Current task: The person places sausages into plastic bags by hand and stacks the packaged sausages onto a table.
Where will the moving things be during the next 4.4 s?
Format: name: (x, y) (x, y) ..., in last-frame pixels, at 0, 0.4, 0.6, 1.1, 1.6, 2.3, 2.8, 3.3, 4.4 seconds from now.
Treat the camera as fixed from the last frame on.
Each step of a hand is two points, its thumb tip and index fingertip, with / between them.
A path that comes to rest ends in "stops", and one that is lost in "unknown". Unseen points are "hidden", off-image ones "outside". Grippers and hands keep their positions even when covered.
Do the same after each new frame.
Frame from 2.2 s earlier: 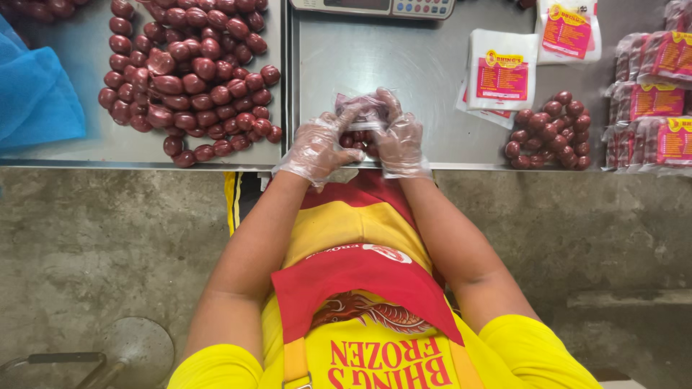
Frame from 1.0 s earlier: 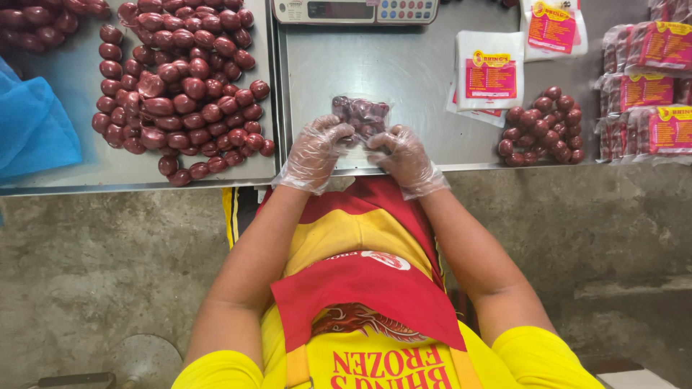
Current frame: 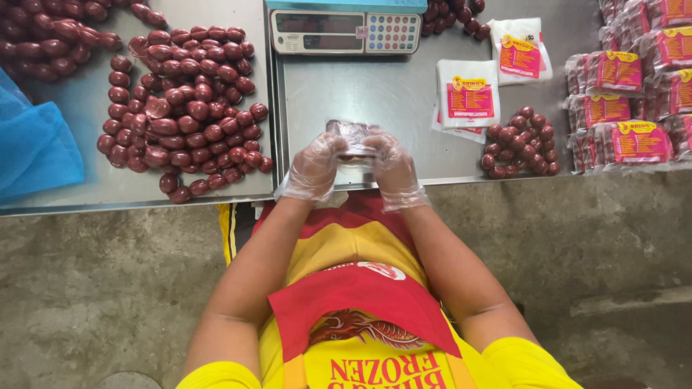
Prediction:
labeled plastic bag of sausages: (355, 140) (355, 139) (351, 140) (352, 150) (358, 181) (433, 121) (647, 95) (620, 111) (615, 105)
left hand: (333, 149)/(345, 146) (323, 135)/(327, 105) (358, 153)/(346, 119) (348, 157)/(349, 138) (340, 171)/(335, 168) (384, 116)/(371, 107) (351, 134)/(350, 129) stops
right hand: (378, 150)/(367, 138) (378, 127)/(373, 119) (382, 117)/(379, 108) (358, 147)/(368, 138) (365, 176)/(360, 152) (407, 142)/(393, 130) (622, 99)/(621, 89) (590, 114)/(588, 107) (569, 122)/(611, 95)

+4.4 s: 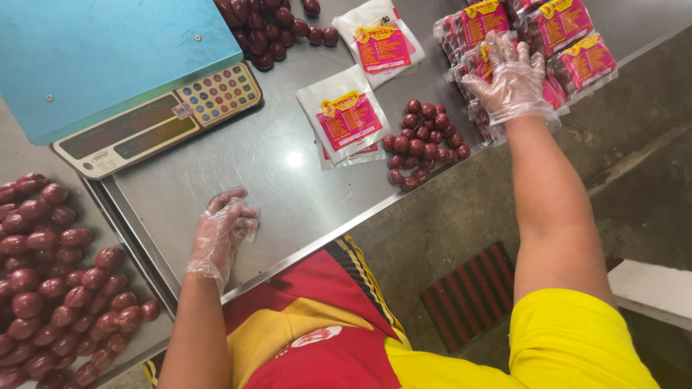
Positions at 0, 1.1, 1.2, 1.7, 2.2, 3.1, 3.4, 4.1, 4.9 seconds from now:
labeled plastic bag of sausages: (492, 63) (463, 102) stops
string of red sausages: hidden hidden hidden hidden (199, 221) (247, 226) (236, 230) (230, 244) (228, 256)
plastic bag with pink label: hidden hidden hidden hidden hidden (322, 123) (322, 123) (328, 108) (321, 154)
left hand: (238, 204)/(240, 192) (203, 230)/(185, 206) (146, 245)/(115, 226) unknown
right hand: (464, 81)/(495, 33) (351, 160)/(343, 159) (300, 199)/(294, 200) (216, 284)/(215, 284) (269, 159)/(241, 160) (279, 200)/(268, 179) (280, 231)/(266, 198) (329, 126)/(339, 107) (317, 138)/(329, 131)

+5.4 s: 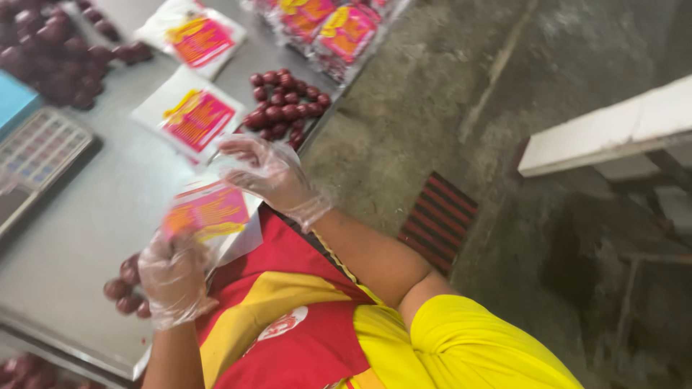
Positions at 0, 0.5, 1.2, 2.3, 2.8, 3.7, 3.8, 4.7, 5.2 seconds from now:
string of red sausages: (130, 287) (130, 287) (130, 287) (130, 287) (130, 287) (130, 287) (130, 287) (130, 287) (164, 272)
plastic bag with pink label: (212, 216) (195, 180) (198, 153) (131, 241) (76, 266) (121, 250) (123, 248) (130, 249) (142, 235)
left hand: (196, 231)/(193, 231) (182, 208)/(190, 219) (179, 209)/(142, 180) (134, 269)/(112, 264) (123, 273)/(108, 262) (132, 266)/(128, 263) (134, 266)/(130, 259) (168, 270)/(149, 268) (154, 227)/(144, 228)
right hand: (225, 185)/(222, 163) (231, 219)/(225, 225) (199, 203)/(196, 200) (160, 264)/(171, 261) (160, 215)/(146, 192) (192, 213)/(189, 215) (194, 205)/(195, 210) (171, 215)/(175, 208) (221, 231)/(199, 228)

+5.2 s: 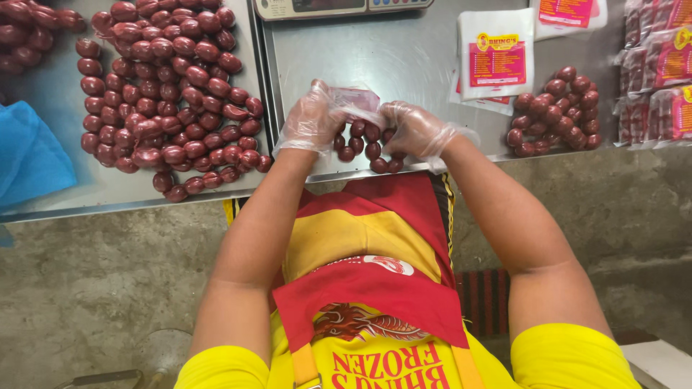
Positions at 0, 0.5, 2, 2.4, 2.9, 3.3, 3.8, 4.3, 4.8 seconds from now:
string of red sausages: (368, 142) (369, 134) (355, 108) (360, 114) (357, 116) (363, 127) (362, 124) (357, 136) (358, 159)
plastic bag with pink label: (356, 105) (357, 104) (344, 122) (349, 130) (344, 132) (353, 141) (351, 138) (347, 149) (370, 167)
left hand: (347, 107)/(336, 101) (362, 130)/(346, 110) (346, 129)/(355, 118) (342, 136)/(350, 124) (336, 126)/(341, 125) (318, 114)/(324, 88) (358, 136)/(358, 113) (354, 138)/(353, 124) (323, 131)/(309, 138)
right hand: (382, 153)/(372, 137) (378, 117)/(388, 115) (392, 129)/(385, 110) (368, 147)/(377, 136) (394, 136)/(384, 125) (398, 106)/(385, 95) (418, 109)/(420, 85) (366, 140)/(368, 129) (372, 160)/(374, 127)

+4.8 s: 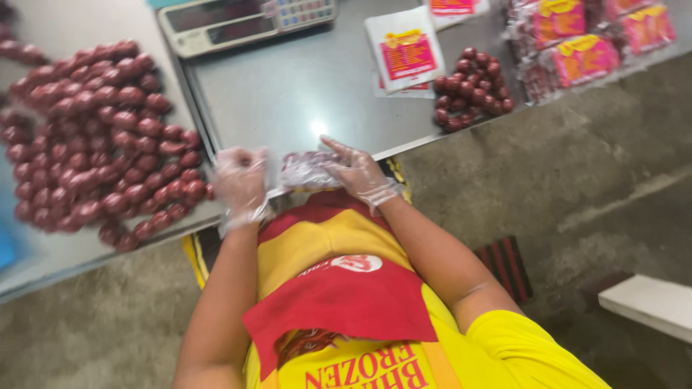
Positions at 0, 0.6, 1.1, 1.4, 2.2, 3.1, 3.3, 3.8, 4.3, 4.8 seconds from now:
string of red sausages: (309, 170) (277, 145) (392, 123) (507, 63) hidden hidden hidden hidden hidden hidden
plastic bag with pink label: (309, 171) (311, 143) (425, 113) (525, 54) outside outside stops
string of red sausages: hidden hidden hidden hidden hidden hidden (82, 117) (89, 68) (176, 101) (259, 132)
left hand: (271, 152)/(260, 162) (277, 141)/(270, 131) (324, 147)/(319, 129) (302, 178)/(304, 171) (305, 155)/(306, 151) (213, 128)/(208, 108) (177, 143)/(151, 110) (114, 66)/(98, 59) unknown
right hand: (326, 169)/(320, 138) (319, 151)/(311, 147) (406, 118)/(395, 109) (518, 60)/(514, 53) (511, 43)/outside (414, 89)/(429, 54) (318, 142)/(313, 136) (318, 161)/(312, 158) (329, 117)/(324, 108) (302, 128)/(311, 91)

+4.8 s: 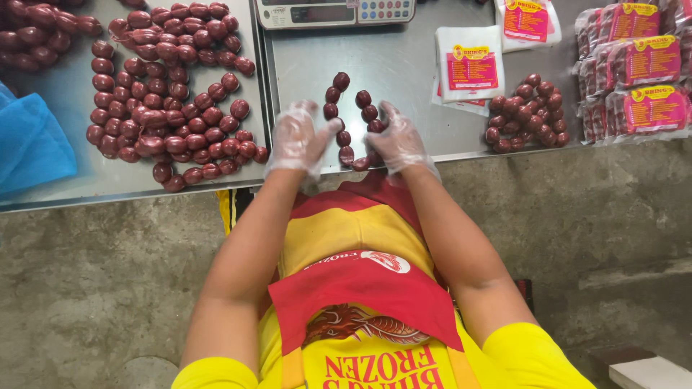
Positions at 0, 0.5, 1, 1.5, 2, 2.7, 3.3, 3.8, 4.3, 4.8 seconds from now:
string of red sausages: (355, 132) (363, 137) (371, 132) (361, 127) (353, 134) stops
plastic bag with pink label: (470, 64) (470, 64) (470, 64) (470, 64) (470, 64) (469, 65) (385, 96) (335, 109) (340, 111) (337, 103)
left hand: (343, 126)/(328, 114) (318, 132)/(335, 119) (352, 151)/(345, 115) (346, 157)/(336, 118) (332, 147)/(316, 112) (329, 141)/(318, 120) (381, 121)/(381, 114) (341, 130)/(317, 99) (321, 134)/(322, 103) (318, 125)/(315, 115)
right hand: (368, 137)/(383, 105) (401, 129)/(392, 113) (397, 130)/(392, 109) (374, 162)/(381, 145) (431, 100)/(455, 77) (498, 45)/(506, 53) (407, 69)/(410, 59) (355, 134)/(349, 133) (352, 133)/(352, 131) (373, 118)/(381, 120)

